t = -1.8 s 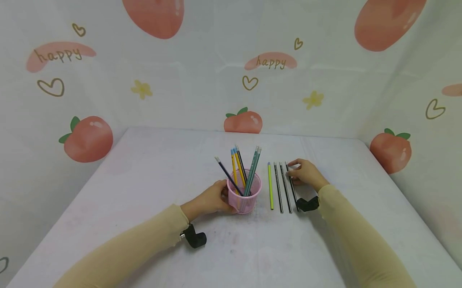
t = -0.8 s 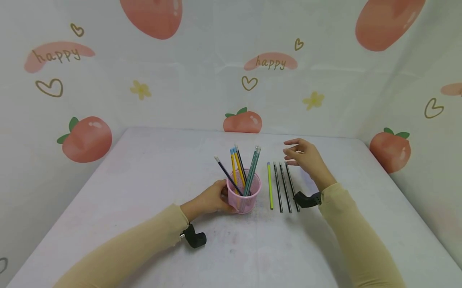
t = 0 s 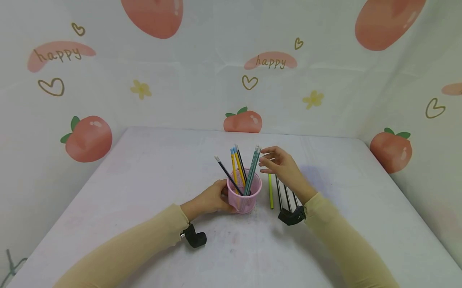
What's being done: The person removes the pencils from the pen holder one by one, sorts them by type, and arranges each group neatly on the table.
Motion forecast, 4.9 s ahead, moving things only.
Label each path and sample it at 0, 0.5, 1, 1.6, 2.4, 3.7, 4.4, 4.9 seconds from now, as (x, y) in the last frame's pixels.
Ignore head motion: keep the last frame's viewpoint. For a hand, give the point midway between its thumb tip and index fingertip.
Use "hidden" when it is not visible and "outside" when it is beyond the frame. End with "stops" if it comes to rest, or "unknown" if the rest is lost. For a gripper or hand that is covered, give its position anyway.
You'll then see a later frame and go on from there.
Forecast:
teal green pencil: (254, 171) (254, 171) (256, 170) (268, 155) (294, 151) (300, 179) (298, 186) (298, 185)
right hand: (259, 157) (253, 164) (255, 163) (275, 138) (298, 132) (296, 162) (294, 169) (293, 170)

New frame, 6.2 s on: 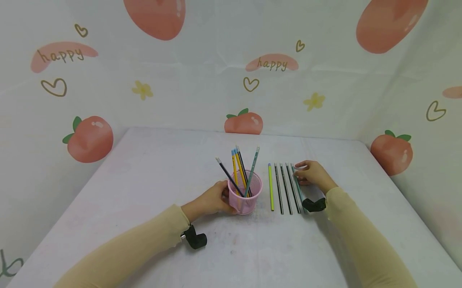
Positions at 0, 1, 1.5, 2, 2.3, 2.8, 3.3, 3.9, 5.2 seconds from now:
teal green pencil: (252, 172) (252, 172) (252, 172) (252, 172) (254, 171) (258, 165) (273, 150) (297, 146) (306, 181)
right hand: (295, 171) (274, 148) (257, 156) (251, 164) (252, 164) (259, 154) (280, 136) (306, 129) (302, 163)

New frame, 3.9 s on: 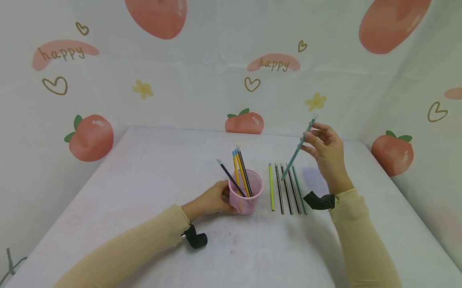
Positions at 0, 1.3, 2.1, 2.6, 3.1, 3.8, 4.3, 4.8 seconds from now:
teal green pencil: (300, 146) (307, 181) (303, 190) (302, 191) (302, 188) stops
right hand: (307, 129) (303, 163) (299, 174) (298, 175) (299, 173) (299, 172) (298, 159) (278, 152)

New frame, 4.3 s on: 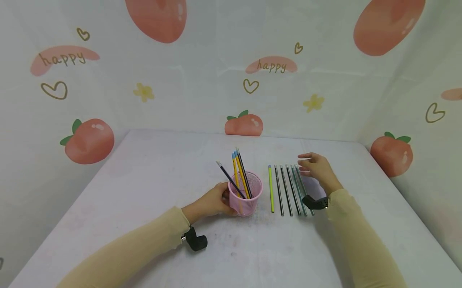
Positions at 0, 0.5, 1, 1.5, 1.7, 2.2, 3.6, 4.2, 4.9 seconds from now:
dark navy pencil with white eraser: (245, 174) (245, 174) (245, 174) (245, 174) (246, 173) (248, 172) (302, 144) (316, 163) (317, 187)
right hand: (298, 159) (279, 153) (253, 158) (242, 164) (241, 166) (243, 166) (307, 131) (317, 148) (310, 173)

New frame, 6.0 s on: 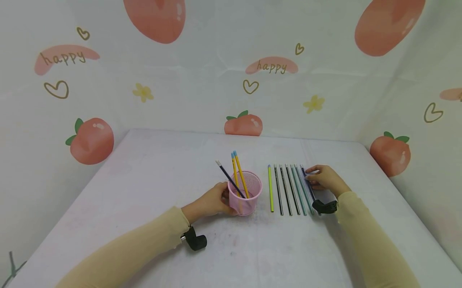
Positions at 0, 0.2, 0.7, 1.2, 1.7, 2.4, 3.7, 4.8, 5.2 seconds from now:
dark navy pencil with white eraser: (231, 180) (231, 180) (231, 180) (231, 180) (231, 180) (231, 180) (230, 182) (276, 145) (298, 142)
right hand: (306, 177) (306, 177) (306, 176) (303, 164) (280, 152) (237, 170) (227, 183) (279, 133) (302, 130)

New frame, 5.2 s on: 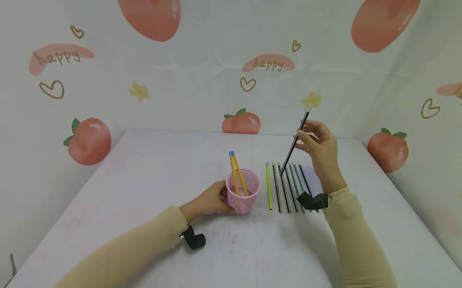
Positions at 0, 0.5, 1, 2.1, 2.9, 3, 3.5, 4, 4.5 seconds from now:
dark navy pencil with white eraser: (296, 140) (309, 156) (316, 172) (317, 185) (316, 185) (316, 185) (317, 186) (317, 186) hidden
right hand: (299, 127) (309, 138) (313, 160) (311, 174) (311, 174) (311, 174) (312, 172) (306, 156) (277, 143)

